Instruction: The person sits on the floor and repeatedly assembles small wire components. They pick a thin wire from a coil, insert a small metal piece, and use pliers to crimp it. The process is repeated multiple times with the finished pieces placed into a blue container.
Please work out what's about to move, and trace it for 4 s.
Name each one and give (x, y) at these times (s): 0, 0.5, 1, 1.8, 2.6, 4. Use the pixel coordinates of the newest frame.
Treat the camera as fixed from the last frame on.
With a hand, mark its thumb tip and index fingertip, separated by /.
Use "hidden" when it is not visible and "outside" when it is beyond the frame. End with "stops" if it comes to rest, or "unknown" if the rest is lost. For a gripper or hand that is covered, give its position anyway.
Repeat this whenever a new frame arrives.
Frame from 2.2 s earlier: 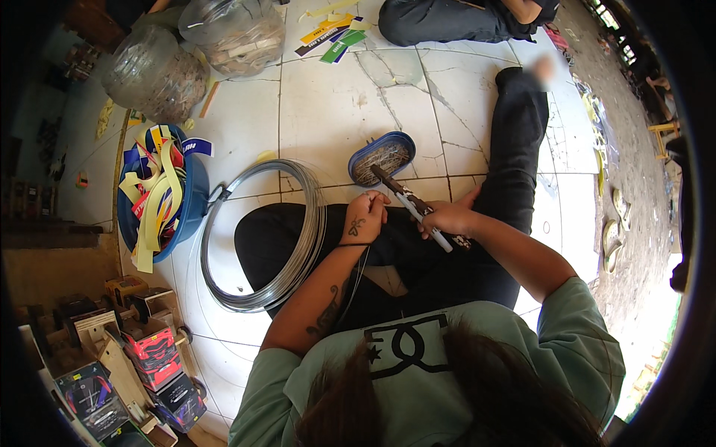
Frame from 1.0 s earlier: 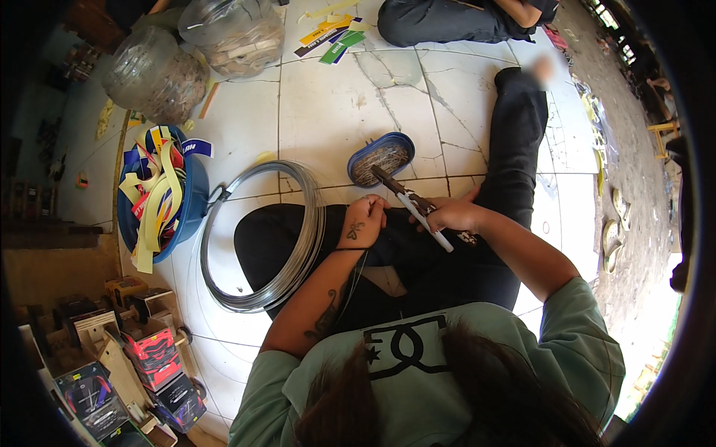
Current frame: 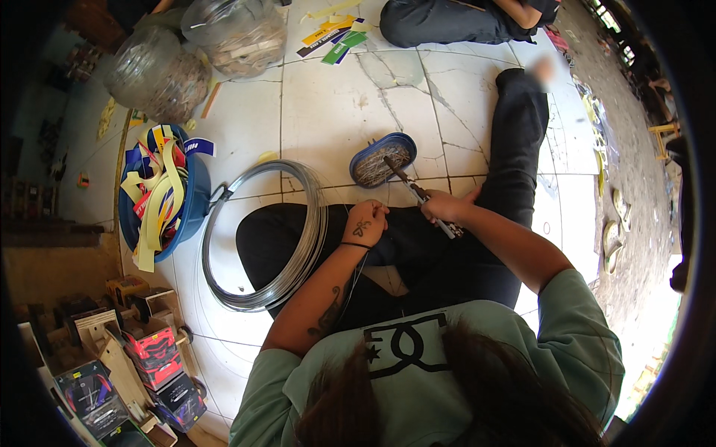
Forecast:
right hand: (425, 213)/(421, 209) (435, 226)/(423, 215) (423, 216)/(421, 212) (431, 209)/(421, 201) (422, 222)/(422, 224) (426, 229)/(416, 223)

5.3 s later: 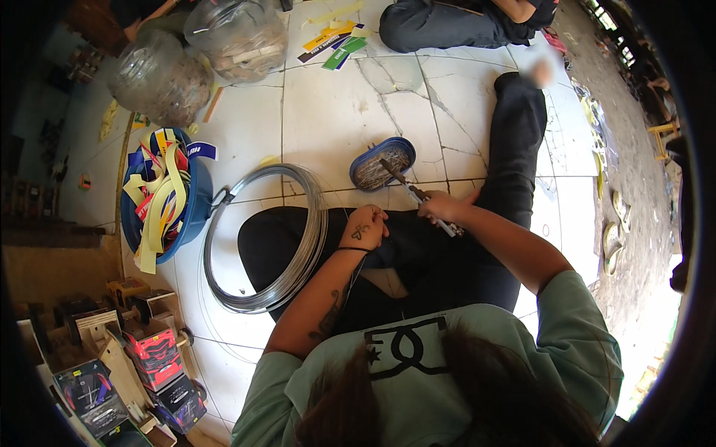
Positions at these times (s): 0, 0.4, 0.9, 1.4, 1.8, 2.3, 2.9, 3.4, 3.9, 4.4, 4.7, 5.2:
left hand: (380, 215)/(384, 220) (378, 201)/(385, 205) (381, 204)/(387, 208) (380, 213)/(383, 221) (376, 210)/(381, 216) (374, 201)/(381, 207) (376, 202)/(382, 208) (377, 213)/(379, 219) (373, 200)/(378, 203) (378, 202)/(382, 204) (374, 214)/(377, 218) (375, 205)/(379, 206)
right hand: (421, 214)/(423, 212) (432, 233)/(418, 222) (424, 227)/(419, 224) (420, 217)/(421, 214) (431, 212)/(419, 202) (433, 225)/(424, 214) (425, 228)/(416, 220) (421, 215)/(422, 211) (433, 231)/(420, 219) (426, 229)/(416, 222) (416, 223)/(416, 218) (421, 209)/(417, 202)

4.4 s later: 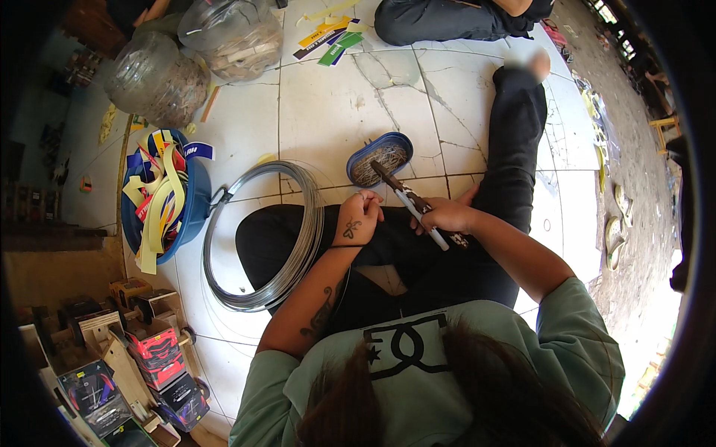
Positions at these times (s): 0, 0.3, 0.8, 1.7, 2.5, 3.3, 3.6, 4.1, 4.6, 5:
rusty pliers with white handle: (411, 201) (409, 200) (419, 187) (504, 232) (501, 224) (499, 191) (429, 190) (412, 192) stops
left hand: (375, 198)/(380, 200) (372, 211)/(375, 214) (372, 202)/(377, 202) (335, 207)/(341, 203) (342, 211)/(349, 204) (349, 182)/(355, 177) (373, 192)/(380, 193) (375, 194)/(381, 193) stops
right hand: (424, 225)/(414, 218) (415, 219)/(415, 213) (419, 205)/(415, 198) (534, 206)/(552, 230) (500, 253)/(521, 213) (511, 244)/(503, 216) (454, 241)/(437, 214) (444, 234)/(424, 213) stops

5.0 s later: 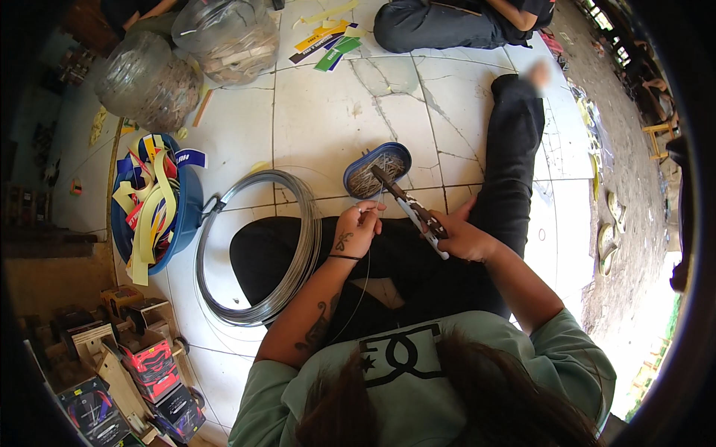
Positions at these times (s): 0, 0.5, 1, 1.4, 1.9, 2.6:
rusty pliers with white handle: (409, 208) (410, 213) (409, 200) (407, 201) (383, 214) (371, 214)
left hand: (377, 209)/(384, 208) (377, 208)/(385, 206) (369, 224)/(372, 230) (366, 213)/(371, 223) (381, 217)/(381, 220) (360, 211)/(365, 209)
right hand: (441, 246)/(422, 228) (423, 250)/(416, 240) (414, 223)/(422, 228) (431, 227)/(399, 218) (409, 238)/(405, 246) (439, 252)/(422, 261)

